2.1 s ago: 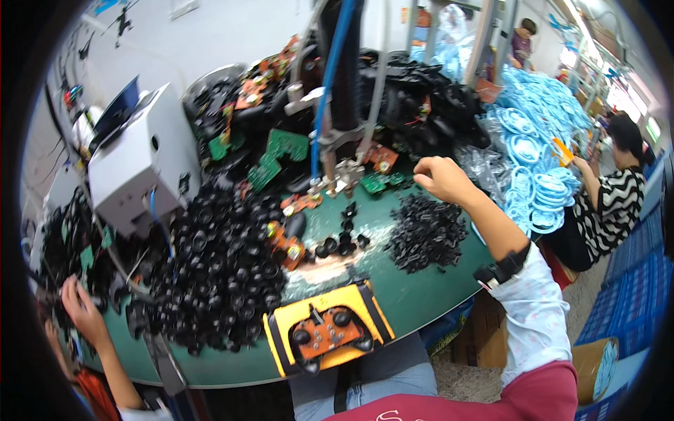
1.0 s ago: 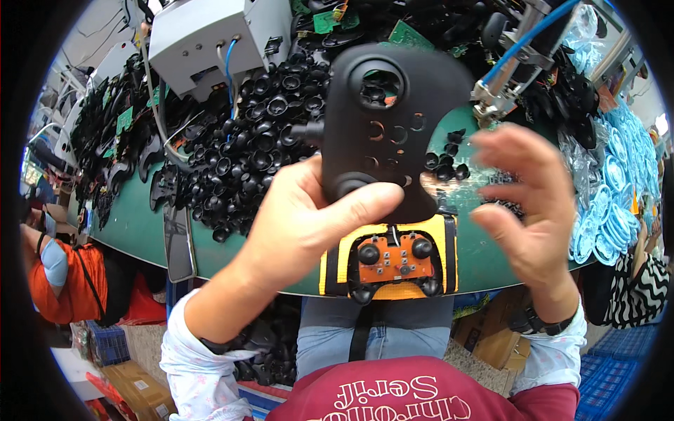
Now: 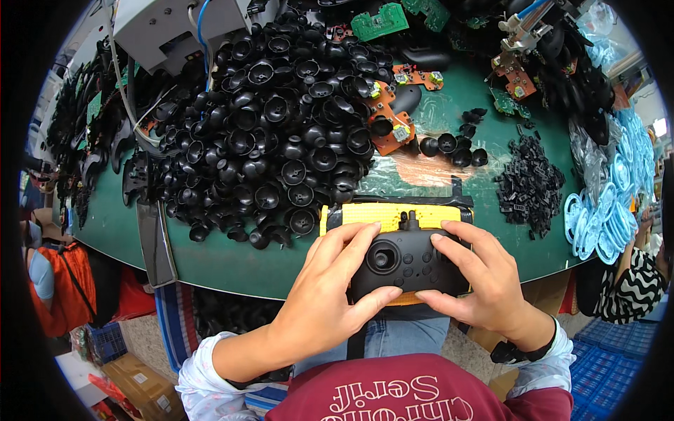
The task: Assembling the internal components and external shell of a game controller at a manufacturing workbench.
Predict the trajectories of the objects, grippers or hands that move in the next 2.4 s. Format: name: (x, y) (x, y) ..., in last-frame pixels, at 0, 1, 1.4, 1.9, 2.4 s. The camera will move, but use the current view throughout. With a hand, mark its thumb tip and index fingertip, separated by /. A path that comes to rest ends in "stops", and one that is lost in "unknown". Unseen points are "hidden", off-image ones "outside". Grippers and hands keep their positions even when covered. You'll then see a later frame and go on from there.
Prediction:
black controller front shell: (409, 263) (418, 305) (415, 250) (413, 296) hidden
black controller back shell with fitted circuit board: (411, 289) (417, 318) (413, 273) (414, 280) (414, 253)
left hand: (391, 294)/(374, 226) (411, 313)/(417, 281) (413, 309)/(381, 213) (393, 313)/(393, 286) (394, 320)/(415, 281)
right hand: (426, 293)/(437, 238) (421, 308)/(434, 272) (429, 307)/(459, 228) (424, 301)/(438, 269) (470, 287)/(483, 250)

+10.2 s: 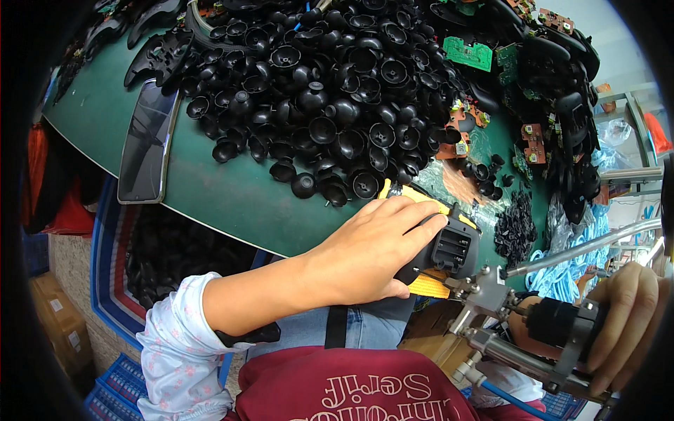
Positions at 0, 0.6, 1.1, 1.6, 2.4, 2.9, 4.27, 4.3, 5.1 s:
black controller front shell: hidden (463, 272) (447, 263) (444, 254) hidden hidden hidden hidden hidden
black controller back shell with fitted circuit board: (444, 248) (442, 253) (416, 248) (408, 236) (585, 128) hidden hidden hidden hidden
hanging pneumatic screwdriver with blue hose: (553, 326) (580, 212) (580, 156) stops
orange and green circuit board: (521, 163) (521, 163) (521, 163) (521, 163) (560, 162) (594, 233) (428, 246) (427, 247) (428, 259)
black controller back shell: hidden hidden hidden hidden hidden (556, 235) (442, 288) (446, 285) (452, 284)
left hand: (404, 287)/(446, 219) (430, 285)/(449, 237) (431, 265)/(428, 228) (435, 257)/(439, 233) (308, 319)/(329, 278) (407, 317)/(419, 291) (428, 243)/(425, 217) (426, 243)/(425, 219) (427, 261)/(424, 234)

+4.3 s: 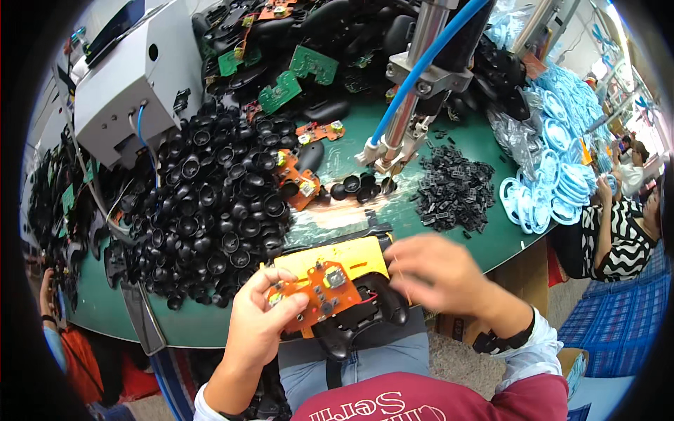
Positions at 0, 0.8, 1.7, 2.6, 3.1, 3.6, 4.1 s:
orange and green circuit board: (316, 295) (328, 303) (346, 289) (357, 290) (357, 272) (347, 265) (337, 283)
black controller back shell: (360, 314) (366, 306) (350, 328) (345, 330) (344, 327) (340, 299) (334, 295)
left hand: (307, 295)/(302, 275) (318, 307)/(316, 284) (357, 299)/(345, 279) (357, 303)/(353, 274) (321, 311)/(298, 257) (338, 320)/(315, 309) (338, 334)/(330, 305)
right hand: (399, 279)/(399, 269) (393, 246)/(391, 237) (383, 295)/(379, 290) (369, 325)/(348, 260) (386, 261)/(374, 227) (378, 258)/(373, 224) (368, 281)/(359, 252)

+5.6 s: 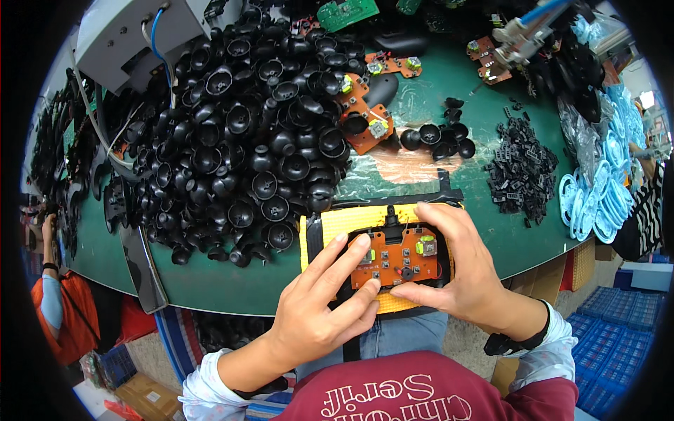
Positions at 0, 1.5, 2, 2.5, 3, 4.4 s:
black thumbstick cap: hidden (450, 252) (429, 248) stops
black thumbstick cap: hidden (336, 107) (310, 222) (364, 257) stops
left hand: (364, 303)/(375, 285) (317, 120)/(326, 108) (313, 229)/(314, 202) (363, 270)/(364, 249) (371, 273)/(367, 250) (356, 306)/(351, 279)
right hand: (397, 291)/(418, 210) (458, 261)/(462, 250) (436, 257)/(439, 244) (439, 259)/(433, 253) (438, 259)/(436, 249) (437, 258)/(437, 243)

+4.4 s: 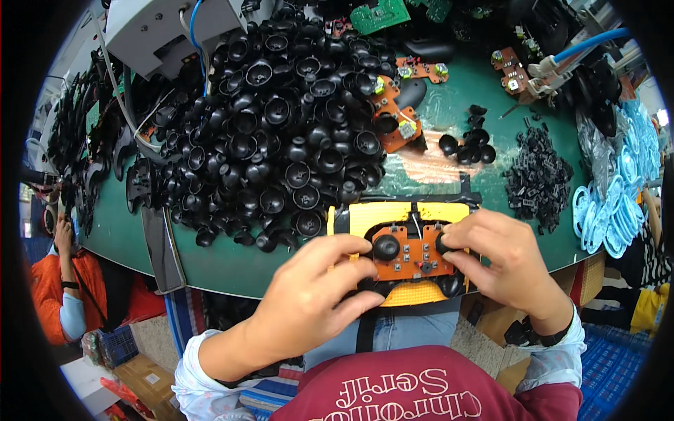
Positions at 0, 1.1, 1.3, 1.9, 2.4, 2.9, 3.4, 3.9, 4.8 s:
black controller back shell: (413, 267) (413, 267) (413, 267) (413, 267) (413, 267) (417, 284) (422, 300) (427, 318) (418, 279)
black controller front shell: hidden (583, 89) (593, 78) (573, 229) (425, 244) (418, 262) (414, 255) (426, 307) (417, 295)
left hand: (373, 299)/(372, 272) (331, 281)/(337, 263) (325, 274)/(330, 261) (432, 325)/(446, 274) (404, 260)/(419, 206) (394, 304)/(374, 216) (391, 287)/(385, 225) (413, 320)/(420, 290) (392, 311)/(392, 284)
right hand: (453, 258)/(453, 244) (586, 100)/(590, 93) (590, 94)/(594, 91) (608, 249)/(615, 230) (448, 271)/(456, 199) (437, 287)/(443, 240) (430, 287)/(431, 239) (422, 317)/(435, 290) (435, 305)/(447, 279)

